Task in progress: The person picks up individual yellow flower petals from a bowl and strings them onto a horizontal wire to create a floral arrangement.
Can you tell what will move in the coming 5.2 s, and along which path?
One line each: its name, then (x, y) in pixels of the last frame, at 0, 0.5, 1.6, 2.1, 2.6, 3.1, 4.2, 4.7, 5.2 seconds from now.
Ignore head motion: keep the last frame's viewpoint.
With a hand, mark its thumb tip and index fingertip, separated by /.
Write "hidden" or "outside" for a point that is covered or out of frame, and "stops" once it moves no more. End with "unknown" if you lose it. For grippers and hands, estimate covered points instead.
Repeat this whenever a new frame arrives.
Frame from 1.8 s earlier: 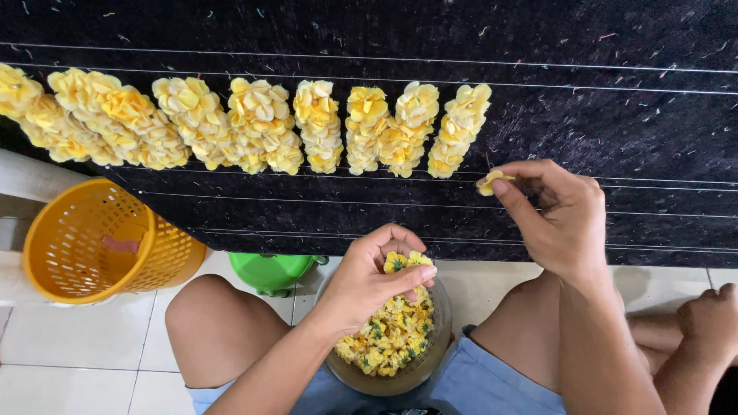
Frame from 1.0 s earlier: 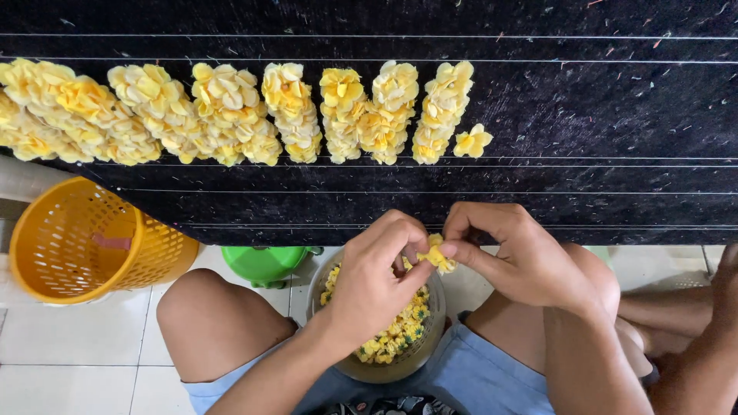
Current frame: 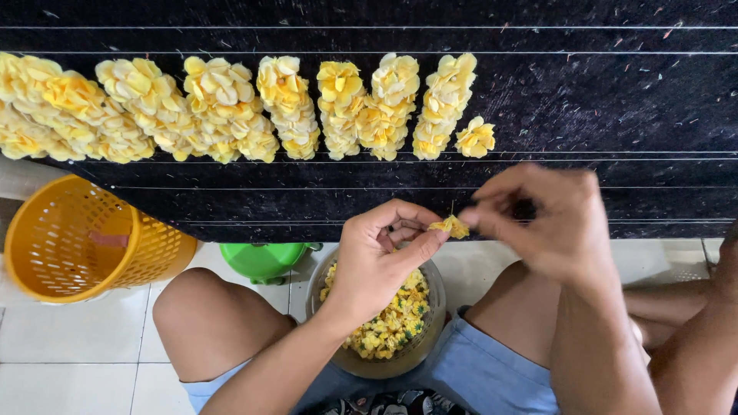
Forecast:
small yellow flower: (451, 227) (483, 141) stops
small yellow flower: hidden hidden (388, 276) (406, 264) (423, 252) (509, 169) (508, 138) hidden hidden
small yellow flower: hidden hidden hidden hidden hidden hidden (473, 217) (517, 138) (521, 139)
small yellow flower: hidden hidden hidden hidden hidden hidden hidden (446, 209) (500, 88)
left hand: (446, 238)/(441, 227) (400, 342)/(416, 302) (399, 290)/(393, 271) (391, 335)/(390, 303) (389, 297)/(395, 292) (405, 292)/(409, 290) (466, 223)/(463, 208) (451, 217)/(454, 187) (459, 219)/(460, 190)
right hand: (461, 217)/(476, 198) (490, 146)/(494, 144) (401, 284)/(405, 284) (405, 277)/(401, 260) (424, 253)/(417, 247) (511, 166)/(517, 159) (497, 153)/(531, 163) (507, 138)/(510, 120) (492, 84)/(510, 103)

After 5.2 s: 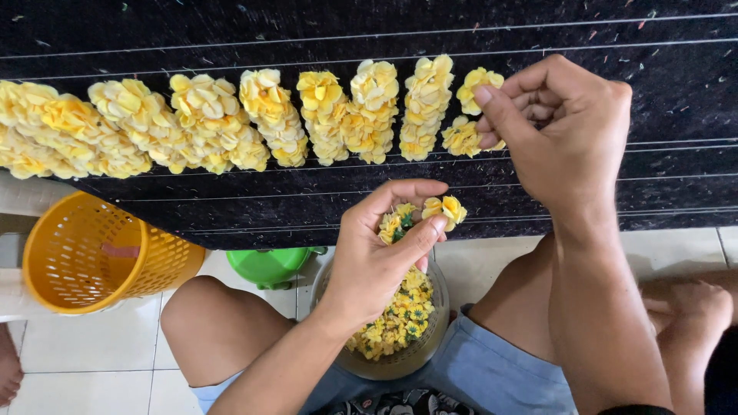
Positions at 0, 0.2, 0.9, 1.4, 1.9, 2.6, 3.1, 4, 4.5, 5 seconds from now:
grey perforated bowl of yellow flowers: (381, 311) (381, 311) (381, 311) (381, 311) (381, 311) (381, 311) (381, 311) (381, 311) (385, 303) (417, 298)
small yellow flower: (445, 211) (449, 214) (505, 88) (505, 88) (505, 88) hidden hidden hidden hidden hidden
small yellow flower: hidden hidden (441, 223) (532, 151) (530, 90) (522, 82) hidden hidden hidden hidden
deep yellow flower: hidden hidden hidden (448, 238) (458, 223) (549, 104) (532, 82) stops
small yellow flower: hidden hidden hidden hidden hidden (435, 228) (463, 221) hidden hidden hidden
left hand: (446, 221)/(446, 192) (440, 230)/(433, 216) (450, 231)/(444, 208) (451, 225)/(427, 157) (465, 228)/(476, 218) (433, 246)/(482, 196) (463, 231)/(455, 164) (391, 339)/(407, 318) (384, 350)/(389, 319) (416, 307)/(418, 307)
right hand: (473, 87)/(492, 104) (441, 235)/(444, 213) (469, 199)/(475, 194) (552, 138)/(557, 140) (528, 93)/(541, 86) (547, 104)/(557, 90) (478, 213)/(485, 185) (480, 175)/(496, 186) (414, 324)/(397, 293) (443, 336)/(453, 327)

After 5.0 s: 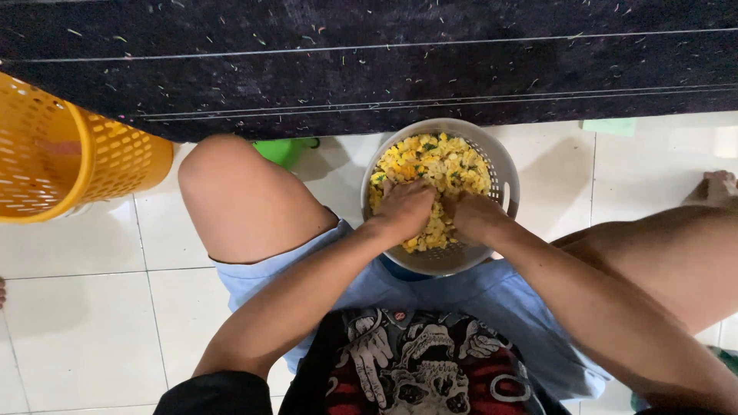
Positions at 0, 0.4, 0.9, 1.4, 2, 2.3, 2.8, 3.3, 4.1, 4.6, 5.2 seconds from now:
grey perforated bowl of yellow flowers: (439, 197) (453, 188) stops
small yellow flower: hidden hidden (528, 166) outside outside outside hidden hidden hidden hidden hidden
small yellow flower: hidden hidden hidden hidden (678, 148) outside outside hidden hidden hidden hidden
small yellow flower: hidden hidden hidden hidden hidden hidden (677, 150) outside outside hidden hidden
left hand: (428, 205)/(429, 205) (451, 198)/(444, 179) (518, 174)/(510, 169) (596, 198)/(581, 173) (625, 148)/(618, 114) (633, 142)/(645, 118) (661, 148)/(633, 118) (691, 154)/(672, 105) (610, 53)/outside (565, 63)/outside outside/(722, 26)
right hand: (454, 233)/(464, 224) (452, 190)/(453, 181) (544, 168)/(538, 162) outside (674, 137)/(674, 137) outside (680, 48)/outside outside (737, 15)/outside outside outside

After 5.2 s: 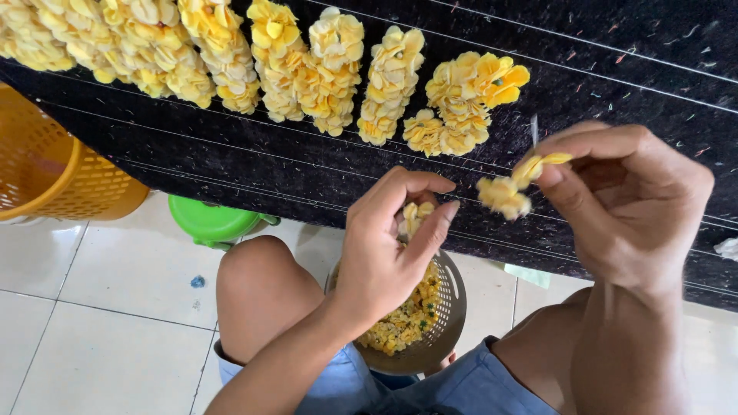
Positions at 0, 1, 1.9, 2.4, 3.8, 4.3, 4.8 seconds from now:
small yellow flower: (536, 168) (513, 84) (513, 84) (513, 84) hidden hidden hidden
small yellow flower: hidden (475, 222) (586, 105) (586, 105) hidden hidden hidden
small yellow flower: hidden (407, 219) (514, 230) (581, 90) hidden hidden (544, 102)
small yellow flower: hidden hidden hidden hidden hidden (527, 291) (593, 141)
left hand: (451, 208)/(449, 190) (464, 205)/(471, 208) (515, 248)/(533, 209) (438, 385)/(428, 383) (516, 329)/(492, 297) (502, 318)/(486, 298) (562, 308)/(568, 281)
right hand: (539, 169)/(549, 153) (475, 216)/(484, 214) (509, 237)/(519, 233) (575, 88)/(592, 109) (499, 320)/(492, 308) (526, 289)/(519, 291) (586, 136)/(602, 125)

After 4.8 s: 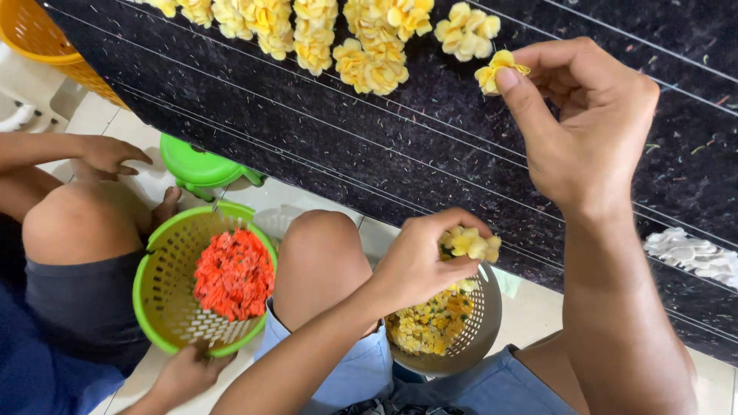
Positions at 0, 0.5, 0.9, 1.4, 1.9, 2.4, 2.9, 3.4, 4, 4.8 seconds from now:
small yellow flower: (499, 71) (494, 42) (494, 42) hidden hidden hidden hidden hidden hidden hidden
small yellow flower: hidden (459, 179) (514, 74) (507, 54) stops
small yellow flower: hidden hidden hidden (456, 215) (443, 133) (439, 112) (439, 112) (439, 112) (439, 112) hidden
small yellow flower: hidden hidden hidden hidden hidden (416, 193) (457, 180) (455, 186) (444, 104) hidden
small yellow flower: hidden hidden hidden hidden hidden hidden hidden hidden (425, 184) (451, 100)
left hand: (481, 267)/(489, 239) (458, 202)/(445, 172) (483, 207)/(475, 185) (455, 172)/(450, 165) (412, 195)/(431, 187) (425, 209)/(416, 177) (437, 193)/(438, 172) (439, 196)/(431, 192) (422, 186)/(424, 181) (429, 181)/(431, 181)
right hand: (498, 70)/(512, 60) (462, 185)/(460, 181) (511, 70)/(523, 59) (460, 210)/(463, 206) (447, 130)/(447, 123) (448, 177)/(451, 189) (458, 186)/(464, 193) (468, 188)/(468, 188) (446, 102)/(454, 104) (455, 97)/(463, 105)

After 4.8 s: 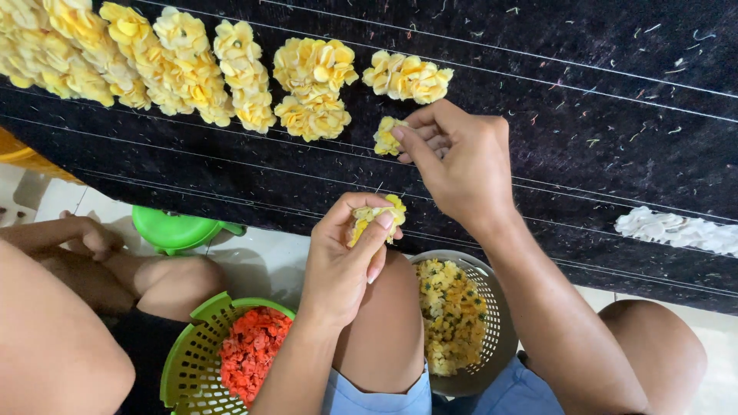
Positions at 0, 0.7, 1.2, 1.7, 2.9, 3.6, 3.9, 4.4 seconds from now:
small yellow flower: (393, 210) (405, 202) (411, 167) (394, 123) (398, 125) hidden hidden hidden
small yellow flower: hidden hidden hidden (387, 202) (436, 159) (404, 105) (407, 104) (407, 112)
small yellow flower: hidden hidden hidden hidden hidden (394, 189) (391, 197) (416, 206)
left hand: (388, 215)/(391, 213) (389, 205)/(391, 211) (383, 203)/(372, 178) (381, 197)/(376, 201) (373, 154)/(374, 117) (384, 174)/(390, 179) (378, 187)/(379, 180) (403, 197)/(412, 183)
right hand: (395, 131)/(404, 136) (410, 208)/(418, 210) (410, 175)/(411, 158) (395, 117)/(423, 131) (420, 163)/(424, 151) (403, 96)/(420, 111) (410, 92)/(435, 110) (416, 213)/(420, 212)

